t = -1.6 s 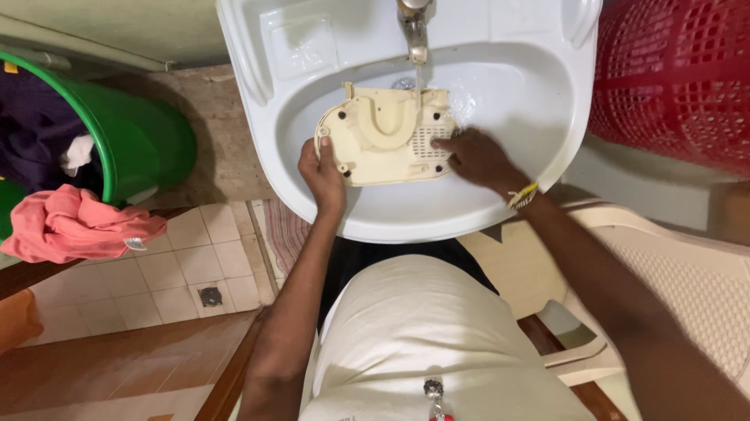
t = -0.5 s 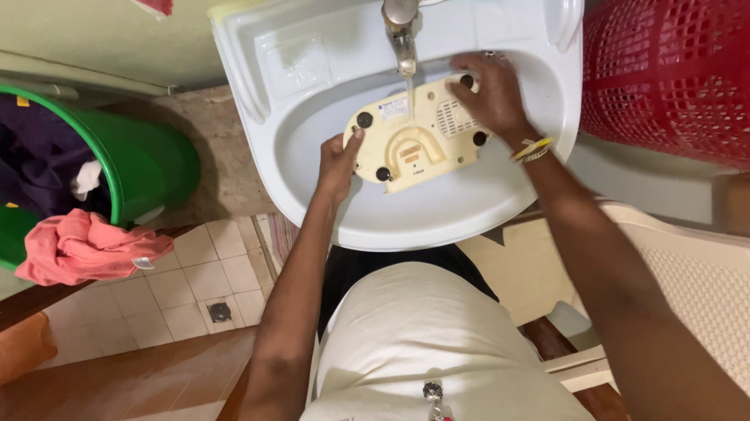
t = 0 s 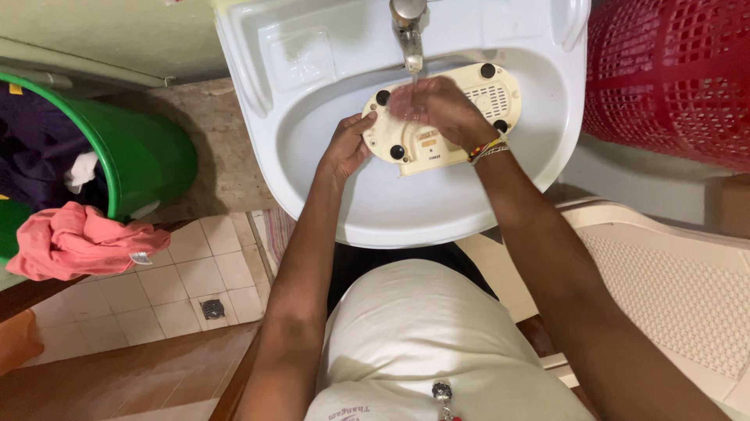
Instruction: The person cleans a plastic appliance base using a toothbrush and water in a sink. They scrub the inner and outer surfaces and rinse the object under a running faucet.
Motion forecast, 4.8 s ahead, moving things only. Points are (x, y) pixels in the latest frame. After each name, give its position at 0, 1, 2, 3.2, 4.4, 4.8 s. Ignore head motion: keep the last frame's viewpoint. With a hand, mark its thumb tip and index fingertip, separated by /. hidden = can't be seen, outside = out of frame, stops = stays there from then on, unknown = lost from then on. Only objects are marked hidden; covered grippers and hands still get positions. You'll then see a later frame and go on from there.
cream plastic appliance base: (441, 119) (374, 144) (439, 164) (368, 144) (327, 145) (326, 145)
metal faucet handle: (408, 7) (408, 7) (408, 7) (408, 7) outside outside
left hand: (375, 115)/(384, 117) (324, 143)/(325, 138) (353, 135)/(379, 144) (336, 177)/(313, 149) (316, 186)/(276, 154) (313, 185)/(275, 153)
right hand: (402, 107)/(391, 104) (414, 114)/(443, 81) (518, 193)/(502, 186) (403, 83)/(397, 94) (400, 38)/outside (384, 6)/(409, 2)

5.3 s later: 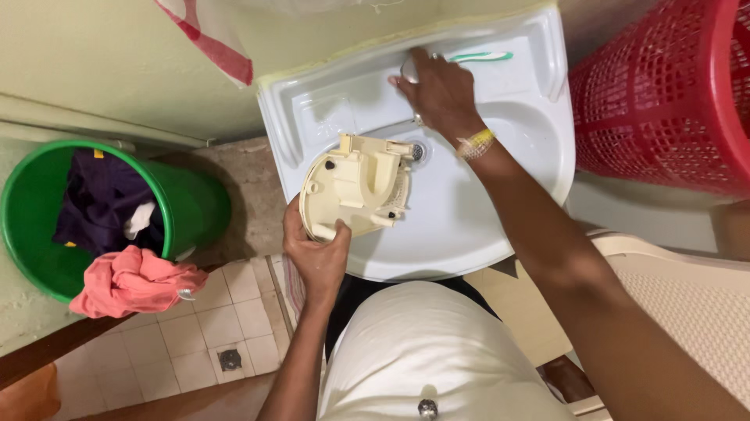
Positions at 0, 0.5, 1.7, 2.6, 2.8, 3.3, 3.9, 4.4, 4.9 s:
cream plastic appliance base: (356, 187) (411, 170) (475, 215) (478, 228) (449, 216) (472, 198) (449, 205) (437, 202) (444, 194)
left hand: (341, 219)/(313, 189) (353, 209)/(332, 173) (336, 242)/(337, 241) (337, 220)/(331, 205) (362, 207)/(367, 203) (375, 199)/(384, 196) (372, 200)/(392, 190) (363, 199)/(379, 188) (366, 214)/(373, 205)
right hand: (398, 81)/(417, 47) (473, 179)/(477, 141) (593, 206)/(606, 182) (664, 209)/(629, 168) (540, 221)/(544, 216) (582, 202)/(580, 205) (527, 197)/(510, 182) (513, 189)/(502, 185) (529, 201)/(528, 195)

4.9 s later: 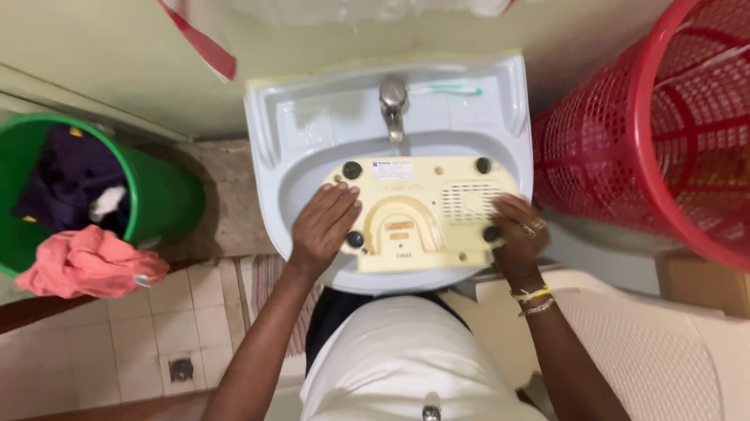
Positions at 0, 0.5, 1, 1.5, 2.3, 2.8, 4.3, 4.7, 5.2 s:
cream plastic appliance base: (420, 210) (419, 248) (414, 237) (402, 202) (405, 201) (421, 221) (361, 229) (411, 278) (427, 327)
left hand: (346, 224)/(353, 216) (351, 238)/(363, 228) (353, 236)/(362, 225) (335, 197)/(339, 188) (333, 200)/(333, 186) (357, 217)/(373, 206) (291, 230)/(298, 222) (352, 248)/(360, 246) (377, 283)/(381, 282)
right hand: (495, 222)/(493, 215) (501, 252)/(482, 231) (480, 232)/(476, 226) (474, 189)/(472, 171) (479, 198)/(487, 165) (491, 214)/(481, 198) (482, 214)/(462, 198) (426, 314)/(464, 278) (430, 355)/(496, 336)

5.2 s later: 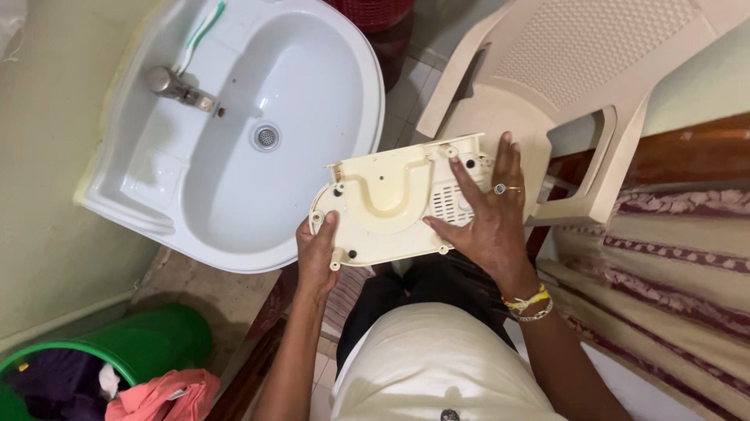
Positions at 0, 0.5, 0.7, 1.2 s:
cream plastic appliance base: (404, 203) (428, 205) (415, 209) (376, 212)
left hand: (336, 211)/(343, 204) (391, 265)/(380, 191) (370, 233)/(382, 191) (319, 215)/(346, 192)
right hand: (423, 225)/(455, 156) (446, 225)/(479, 166) (427, 232)/(467, 177) (387, 243)/(434, 200)

